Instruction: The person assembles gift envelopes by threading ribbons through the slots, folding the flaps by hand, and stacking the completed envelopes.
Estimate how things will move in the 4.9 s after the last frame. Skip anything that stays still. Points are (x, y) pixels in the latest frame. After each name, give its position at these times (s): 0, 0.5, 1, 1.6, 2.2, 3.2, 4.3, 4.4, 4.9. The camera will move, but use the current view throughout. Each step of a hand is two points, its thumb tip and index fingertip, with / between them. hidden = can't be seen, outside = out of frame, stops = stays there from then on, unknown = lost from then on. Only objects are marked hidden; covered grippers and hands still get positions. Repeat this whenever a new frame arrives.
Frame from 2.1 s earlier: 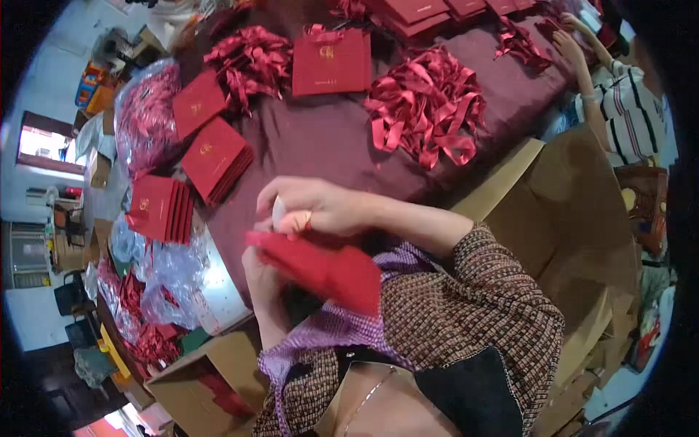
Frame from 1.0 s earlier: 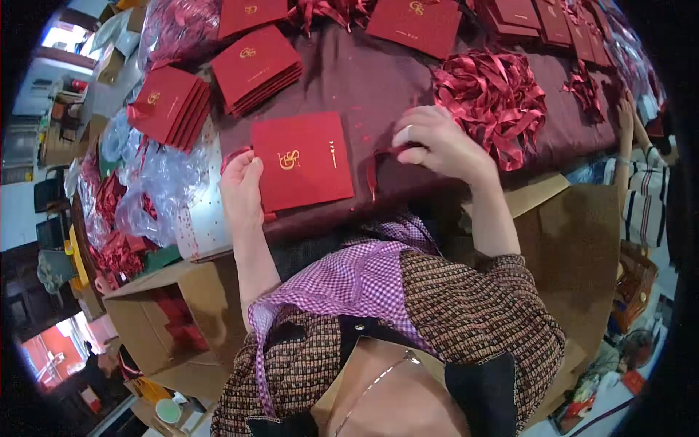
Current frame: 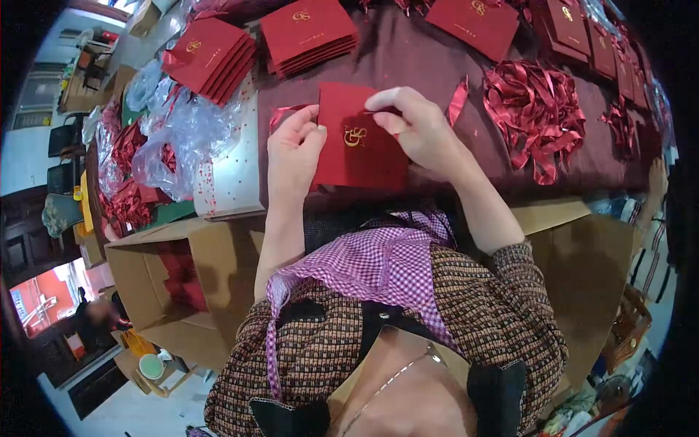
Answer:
red gift envelope with gold logo: (362, 137) (366, 151) (373, 169) (379, 154) (381, 176) (378, 150) (373, 126) (373, 124) (378, 118)
red satin ribbon: (455, 104) (452, 112) (452, 115) (456, 107) (454, 128) (405, 110) (392, 103) (390, 109) (389, 87)
left hand: (323, 128)/(320, 108) (334, 137)/(335, 114) (343, 139)/(343, 117) (345, 132)/(349, 117) (336, 132)/(344, 127) (330, 144)/(325, 140) (326, 130)/(332, 122) (329, 129)/(335, 119) (337, 138)/(339, 120)
right hand: (379, 117)/(375, 106) (362, 122)/(366, 116) (362, 123)/(367, 120) (372, 126)/(375, 116) (381, 122)/(375, 119) (467, 108)/(461, 99) (445, 146)/(425, 125) (422, 155)/(408, 140) (368, 144)/(376, 132)

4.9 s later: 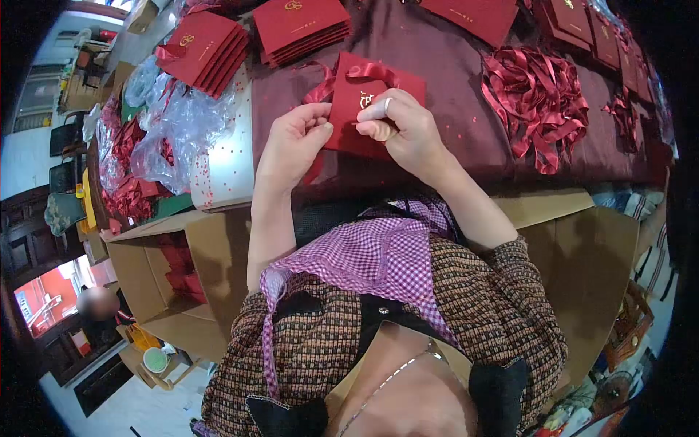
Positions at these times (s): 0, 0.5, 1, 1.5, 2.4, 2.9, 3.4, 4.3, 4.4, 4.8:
red gift envelope with gold logo: (371, 104) (373, 98) (379, 94) (379, 94) (386, 99) (385, 110) (394, 197) (345, 124) (342, 121) outside
red satin ribbon: (380, 72) (385, 70) (390, 67) (388, 67) (407, 66) (405, 73) (376, 73) (330, 77) (328, 77) (426, 6)
left hand: (329, 126)/(331, 107) (335, 125)/(337, 108) (342, 125)/(341, 109) (342, 124)/(342, 109) (345, 130)/(350, 118) (347, 139)/(349, 132) (346, 160)/(346, 165) (314, 107)/(328, 102) (312, 106)/(326, 101) (287, 98)/(319, 101)
right hand: (359, 131)/(368, 118) (353, 123)/(365, 115) (357, 123)/(366, 117) (359, 120)/(370, 116) (374, 136)/(372, 129) (377, 144)/(380, 130) (389, 173)/(390, 166) (375, 171)/(350, 86) (384, 189)/(346, 124) (487, 31)/outside

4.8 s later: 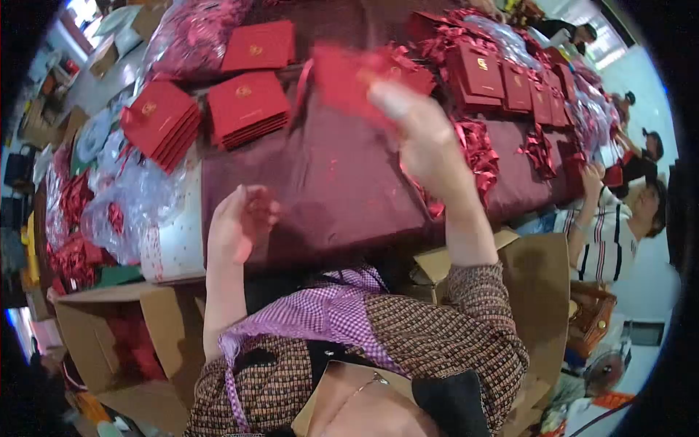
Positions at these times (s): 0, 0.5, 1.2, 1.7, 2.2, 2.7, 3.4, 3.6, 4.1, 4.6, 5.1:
red gift envelope with gold logo: (355, 82) (391, 75) (394, 79) (394, 75) (398, 89) stops
red satin ribbon: (355, 100) (408, 61) (411, 69) (411, 66) (410, 62) (410, 62) hidden hidden hidden hidden hidden
stack of red gift envelopes: (249, 108) (249, 108) (249, 108) (252, 105) (244, 105) (240, 142) (233, 166) (246, 148) (246, 148) (235, 147) (230, 149)
red gift envelope with gold logo: hidden hidden hidden hidden hidden hidden (271, 137) (322, 191) (323, 203) (343, 182) (335, 186)
red gift envelope with gold logo: hidden hidden hidden hidden hidden hidden hidden (313, 228) (320, 248) (338, 152) (338, 152)
left hand: (239, 184)/(265, 187) (273, 167)/(285, 171) (335, 117)/(333, 115) (237, 95)/(216, 92) (227, 113)/(212, 119) (225, 167)/(218, 161) (219, 189)/(204, 169) (221, 176)/(223, 156) (249, 180)/(269, 176) (291, 162)/(293, 137) (272, 177)/(272, 158)
right hand: (400, 123)/(374, 94) (384, 102)/(392, 78) (383, 116)/(388, 88) (387, 115)/(390, 83) (265, 93)/(273, 88) (266, 141)/(277, 120) (318, 156)/(312, 135) (357, 186)/(352, 177) (362, 211)/(357, 199) (357, 220)/(345, 198) (338, 228)/(331, 206)

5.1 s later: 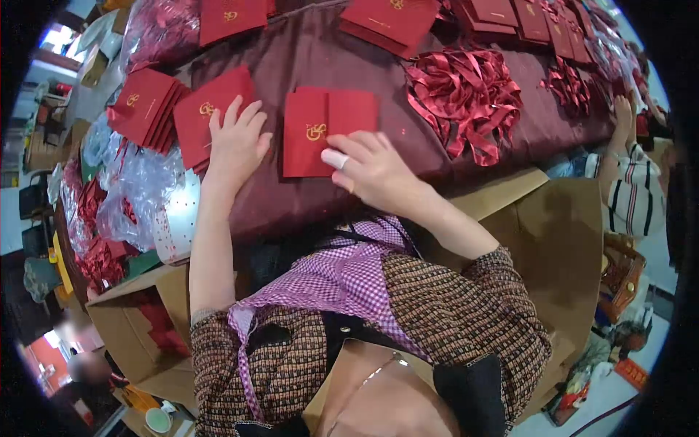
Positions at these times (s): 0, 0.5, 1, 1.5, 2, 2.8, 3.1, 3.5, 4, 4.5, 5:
red gift envelope with gold logo: (330, 132) (327, 134) (332, 136) (338, 139) (339, 145) (331, 155) (331, 156) (331, 162) (340, 163) (345, 169) (335, 170)
red satin ribbon: hidden hidden hidden (392, 96) (399, 99) (397, 107) (396, 107) (397, 107) (404, 111) (332, 136) (289, 128)
left hand: (265, 134)/(262, 114) (302, 118)/(281, 120) (306, 117)/(290, 114) (304, 121)/(296, 110) (305, 127)/(300, 115) (297, 136)/(295, 125) (299, 136)/(298, 125) (299, 139)/(297, 129) (299, 140)/(303, 124) (302, 145)/(305, 137) (232, 135)/(230, 123)
right hand: (341, 178)/(328, 156) (431, 122)/(432, 110) (389, 129)/(376, 112) (365, 133)/(367, 127) (361, 137)/(363, 128) (318, 135)/(324, 126) (320, 133)/(326, 129) (321, 132)/(327, 130) (324, 131)/(331, 126) (323, 112)/(311, 112) (339, 111)/(328, 110)

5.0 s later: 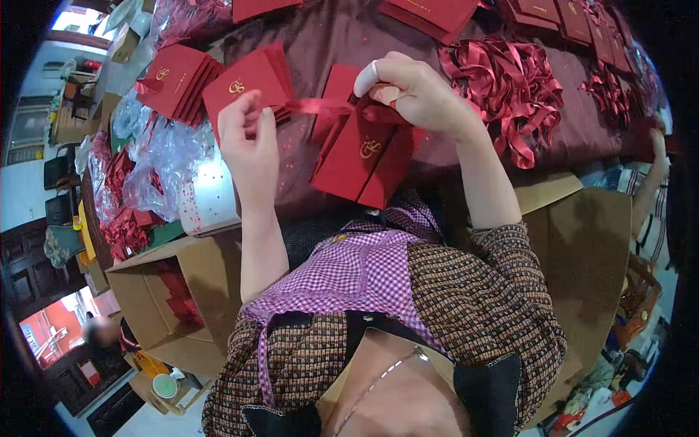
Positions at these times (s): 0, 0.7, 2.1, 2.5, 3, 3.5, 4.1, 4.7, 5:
red gift envelope with gold logo: (368, 153) (348, 140) (365, 111) (363, 99) (356, 74) (358, 79) (356, 78) (353, 80) (360, 82)
red satin ribbon: (322, 106) (364, 101) (344, 82) (356, 69) (339, 60) stops
left hand: (263, 110)/(261, 98) (302, 139)/(297, 138) (314, 118)/(317, 112) (337, 93)/(344, 87) (328, 92)/(335, 84) (331, 106)/(339, 80) (330, 106)/(335, 87) (331, 111)/(336, 91) (331, 112)/(338, 97)
right hand: (376, 92)/(363, 90) (424, 101)/(418, 85) (348, 119)/(344, 110) (367, 105)/(363, 93) (353, 95)/(353, 86) (361, 96)/(362, 90) (349, 104)/(353, 100) (346, 98)/(354, 100) (347, 99)/(357, 96)

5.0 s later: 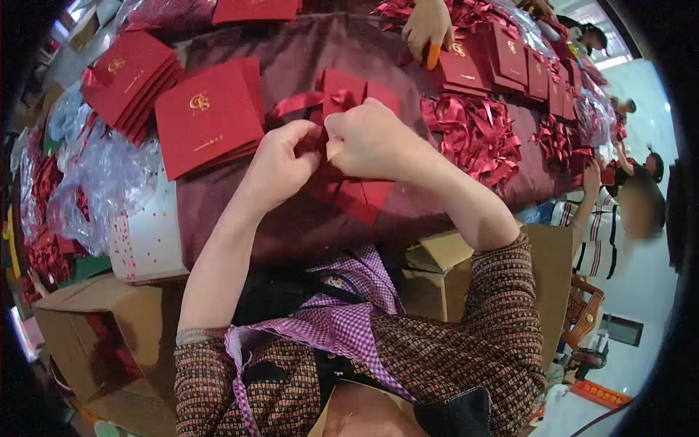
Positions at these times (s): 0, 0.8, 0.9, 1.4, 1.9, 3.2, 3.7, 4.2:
red gift envelope with gold logo: (355, 126) (374, 143) (374, 152) (380, 211) (385, 255) (342, 177) stops
red satin ribbon: (342, 99) (326, 110) (320, 115) (397, 197) (345, 183) hidden hidden (251, 132)
red satin ribbon: hidden hidden hidden hidden hidden (437, 118) (413, 119) (414, 135)
left hand: (315, 154)/(325, 137) (330, 155)/(333, 152) (330, 156)/(332, 154) (336, 177)/(342, 181) (297, 122)/(306, 133) (314, 135)/(313, 127) (308, 141)/(310, 130) (311, 141)/(313, 127)
right hand: (337, 142)/(347, 140) (363, 145)/(368, 129) (360, 155)/(347, 108) (360, 191)/(357, 161) (389, 228)/(394, 217) (436, 111)/(437, 107) (399, 108)/(397, 94) (342, 151)/(345, 143)

